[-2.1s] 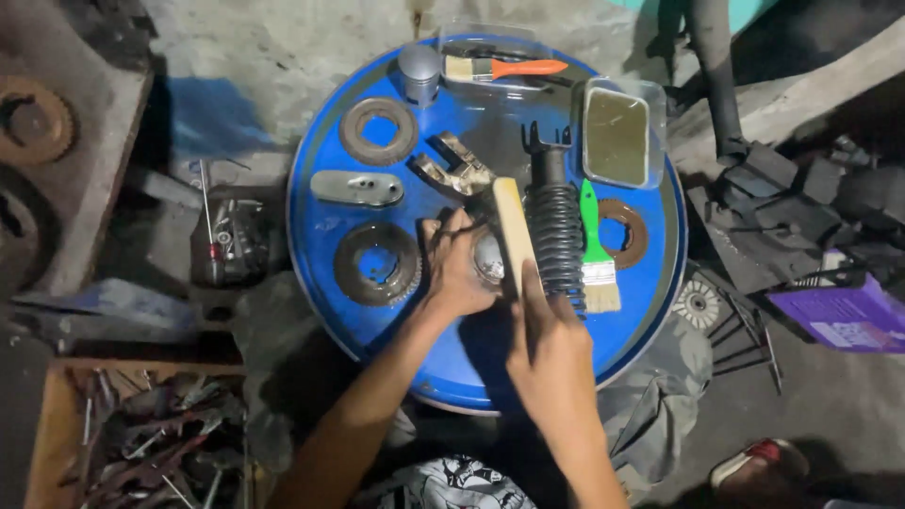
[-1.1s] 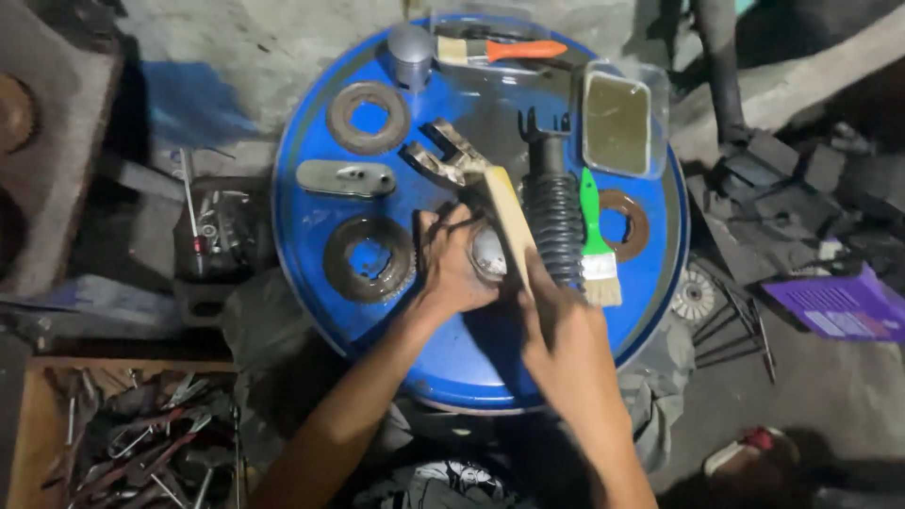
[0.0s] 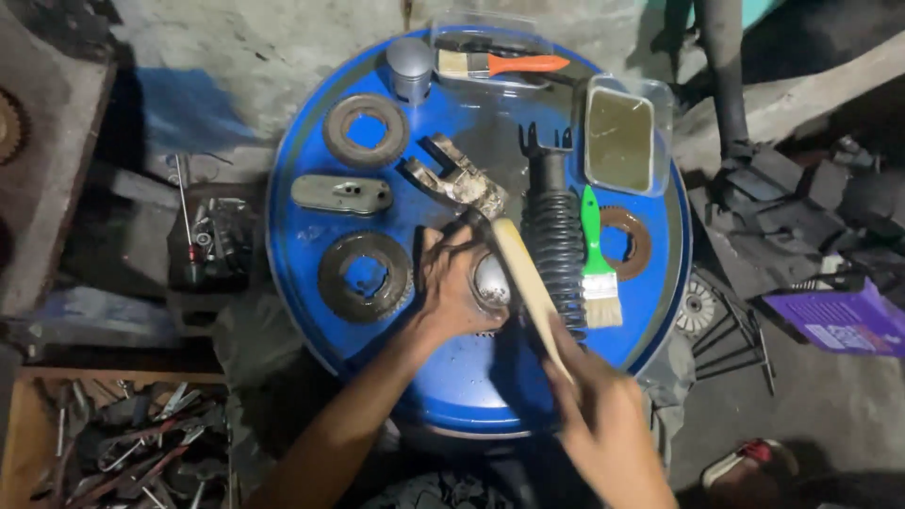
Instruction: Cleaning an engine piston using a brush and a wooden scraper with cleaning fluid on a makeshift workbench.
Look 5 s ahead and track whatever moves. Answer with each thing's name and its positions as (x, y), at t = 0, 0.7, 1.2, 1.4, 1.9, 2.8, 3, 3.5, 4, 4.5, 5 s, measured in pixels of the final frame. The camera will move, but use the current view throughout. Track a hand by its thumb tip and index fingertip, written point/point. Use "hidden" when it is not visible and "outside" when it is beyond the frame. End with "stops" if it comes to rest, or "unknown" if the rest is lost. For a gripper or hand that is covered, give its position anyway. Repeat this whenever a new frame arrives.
wooden-handled wire brush: (536, 300) (587, 333) (553, 303) (532, 282) (553, 316) (556, 314) (528, 290) (554, 303) (543, 322) (533, 280) (547, 324)
metal engine piston: (491, 280) (498, 278) (500, 285) (494, 286) (495, 297) (501, 298) (493, 296) (506, 293) (496, 298) stops
left hand: (505, 311)/(497, 269) (517, 303)/(509, 253) (510, 315)/(506, 263) (509, 319)/(497, 270) (506, 321)/(507, 272) (514, 324)/(506, 261) (500, 316)/(503, 267) (509, 316)/(511, 269) (511, 329)/(500, 253) (511, 310)/(515, 259) (513, 328)/(502, 262)
right hand: (555, 360)/(550, 304) (595, 402)/(597, 349) (560, 365)/(560, 308) (552, 350)/(549, 288) (578, 387)/(562, 310) (570, 374)/(561, 306) (547, 360)/(547, 291) (568, 365)/(563, 303) (553, 385)/(553, 314) (528, 361)/(538, 301) (585, 416)/(562, 336)

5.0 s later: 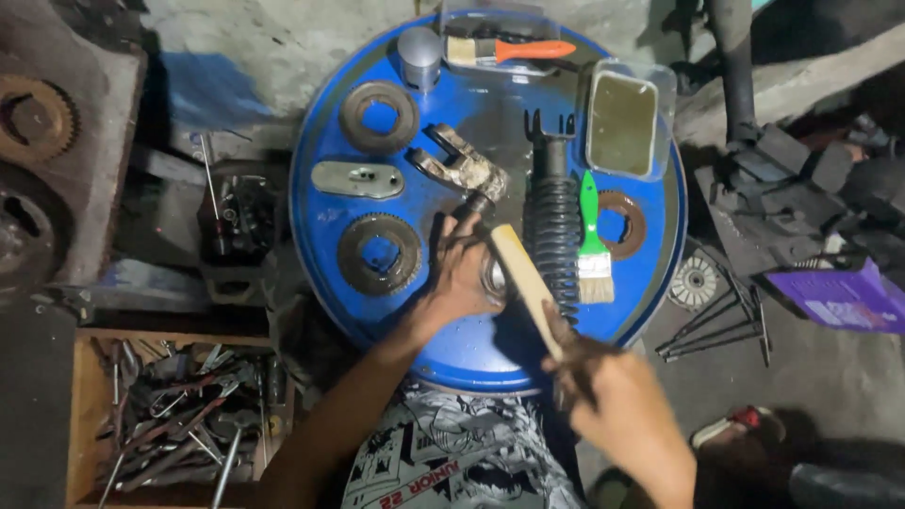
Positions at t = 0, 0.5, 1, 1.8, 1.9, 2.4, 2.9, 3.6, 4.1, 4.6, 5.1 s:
wooden-handled wire brush: (539, 300) (634, 228) (562, 224) (549, 235) (522, 264) (558, 240) (538, 261) (530, 264) (527, 270) (526, 256) (522, 245)
left hand: (513, 301)/(504, 240) (507, 306)/(512, 253) (512, 300)/(516, 240) (506, 267)/(507, 261) (498, 267)/(498, 265) (507, 296)/(516, 249) (505, 262)/(510, 252) (492, 264)/(506, 246) (492, 256)/(505, 242) (495, 251)/(505, 231) (500, 268)/(502, 241)
right hand: (569, 380)/(552, 311) (675, 230)/(697, 201) (577, 152)/(565, 178) (571, 160)/(565, 176) (550, 175)/(543, 195) (595, 166)/(584, 183) (574, 190)/(561, 192) (565, 196)/(553, 184) (567, 203)/(553, 189) (554, 175)/(543, 185) (553, 157)/(542, 163)

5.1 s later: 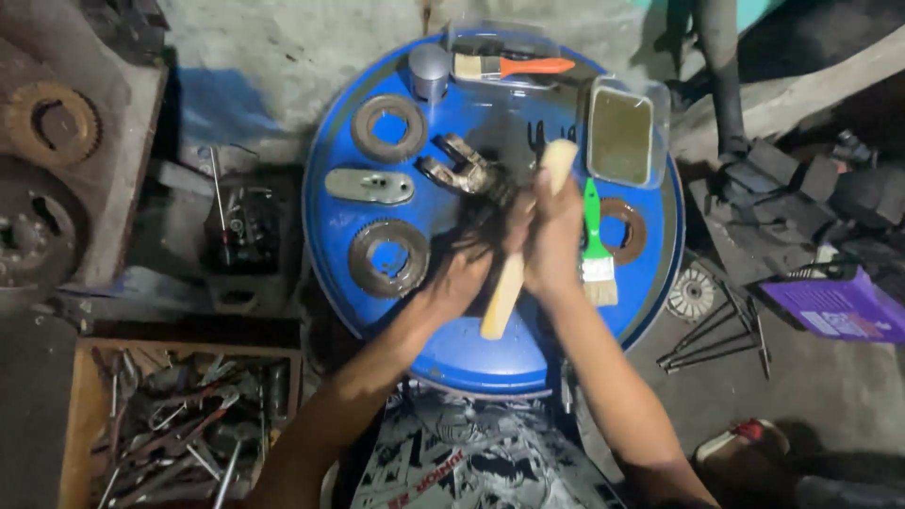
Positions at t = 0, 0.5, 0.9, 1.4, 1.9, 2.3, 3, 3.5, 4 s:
wooden-handled wire brush: (525, 243) (521, 246) (572, 206) (567, 219) (551, 225) (669, 159) (651, 203) (562, 216) (551, 208)
left hand: (501, 272)/(502, 246) (495, 246)/(505, 224) (507, 276)/(505, 226) (497, 282)/(502, 244) (512, 296)/(504, 229) (514, 303)/(503, 239) (513, 291)/(502, 239) (524, 287)/(504, 256) (523, 289)/(503, 264)
right hand: (555, 159)/(544, 165) (559, 168)/(554, 176) (599, 153)/(587, 167) (589, 153)/(588, 166) (570, 159)/(563, 180) (742, 119)/(735, 125) (724, 174)/(729, 167) (601, 147)/(592, 164) (568, 141)/(559, 139)

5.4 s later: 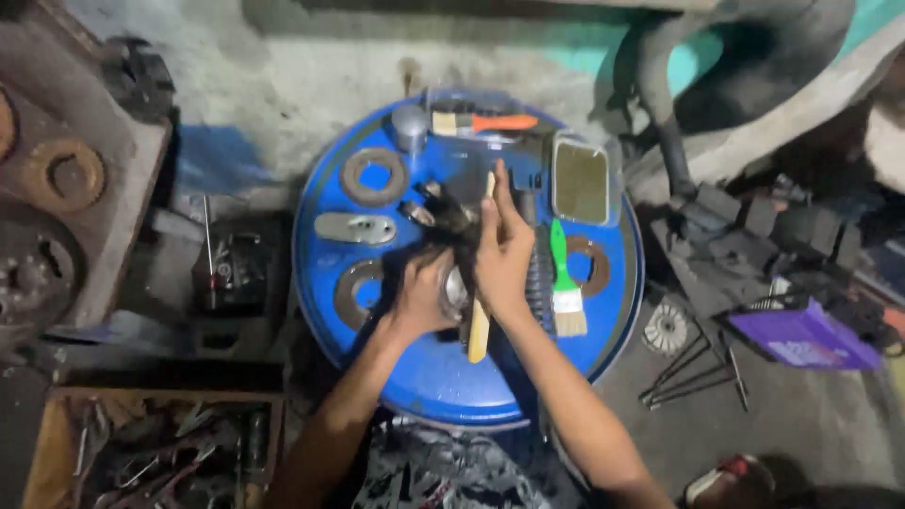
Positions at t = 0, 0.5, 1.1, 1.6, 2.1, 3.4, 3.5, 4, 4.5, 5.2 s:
wooden-handled wire brush: (485, 269) (497, 270) (519, 237) (542, 212) (542, 273) (527, 317) (536, 323) (524, 345) (521, 342) (516, 340)
metal engine piston: (455, 288) (463, 296) (477, 283) (468, 284) (457, 293) (459, 303) (459, 307) (465, 321) stops
left hand: (475, 314)/(467, 249) (476, 321)/(475, 244) (483, 321)/(483, 245) (484, 315)/(476, 261) (482, 326)/(475, 282) (490, 324)/(470, 285) (490, 334)/(468, 288) (489, 322)/(480, 293) (485, 313)/(482, 288) (493, 340)/(483, 289)
right hand: (493, 195)/(503, 163) (518, 190)/(529, 161) (514, 197)/(525, 166) (577, 160)/(593, 130) (537, 220)/(588, 173) (495, 285)/(551, 220) (495, 301)/(542, 238) (488, 332)/(487, 324) (493, 319)/(490, 319) (494, 326)/(491, 323)

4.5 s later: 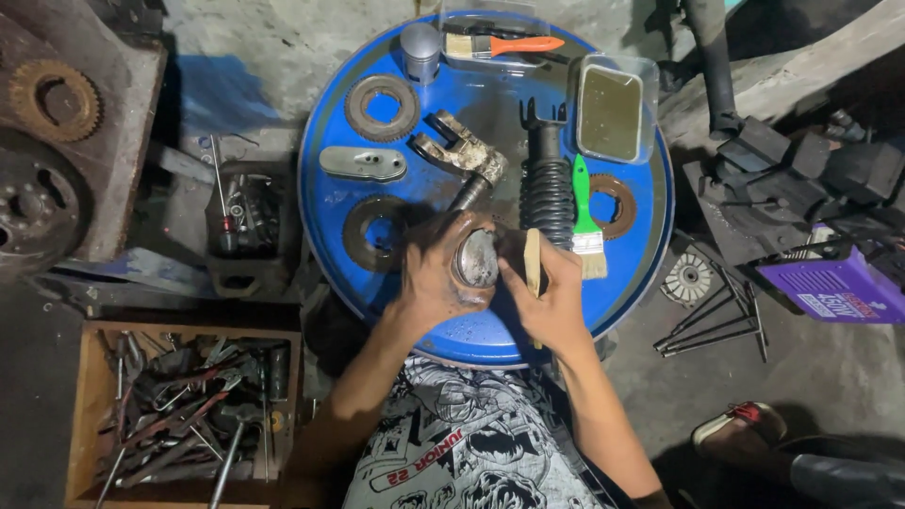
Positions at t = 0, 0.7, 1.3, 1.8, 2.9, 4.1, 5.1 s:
wooden-handled wire brush: (534, 280) (529, 280) (557, 284) (590, 266) (608, 232) (661, 157) (527, 209)
metal engine piston: (477, 259) (477, 264) (482, 265) (483, 260) (488, 267) (485, 240) (491, 206)
left hand: (496, 251)/(493, 223) (504, 279)/(494, 225) (530, 273)/(501, 225) (510, 294)/(501, 242) (518, 298)/(498, 232) (506, 233)/(505, 233) (508, 226)/(494, 173)
right hand: (505, 256)/(502, 256) (506, 265)/(503, 262) (516, 267)/(527, 248) (621, 222)/(607, 218) (662, 172)/(644, 175) (679, 163)/(719, 170) (530, 251)/(530, 214)

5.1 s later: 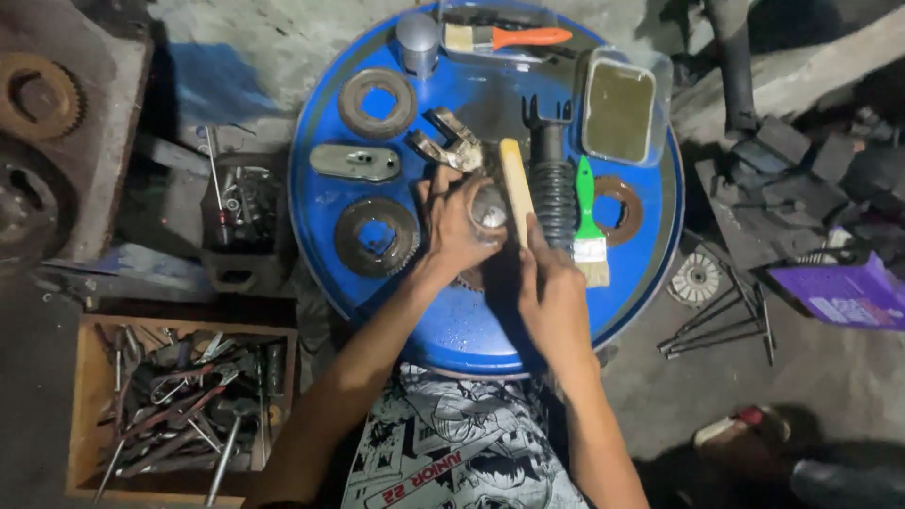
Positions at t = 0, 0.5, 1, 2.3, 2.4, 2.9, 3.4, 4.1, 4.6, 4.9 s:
wooden-handled wire brush: (525, 216) (524, 251) (519, 203) (510, 207) (513, 201) (522, 210) (516, 223) (511, 241) (506, 218) (507, 230)
left hand: (505, 231)/(492, 175) (510, 225)/(490, 185) (510, 207)/(496, 184) (483, 211)/(477, 168) (479, 204)/(477, 173) (504, 218)/(493, 176) (498, 232)/(477, 184) (495, 225)/(473, 151) (481, 215)/(476, 161) (480, 215)/(472, 161)
right hand: (527, 262)/(527, 221) (526, 290)/(522, 249) (524, 261)/(530, 214) (510, 271)/(518, 224) (507, 268)/(517, 220) (518, 263)/(527, 220) (515, 275)/(521, 231) (517, 285)/(516, 240) (509, 275)/(511, 229) (514, 285)/(516, 240)

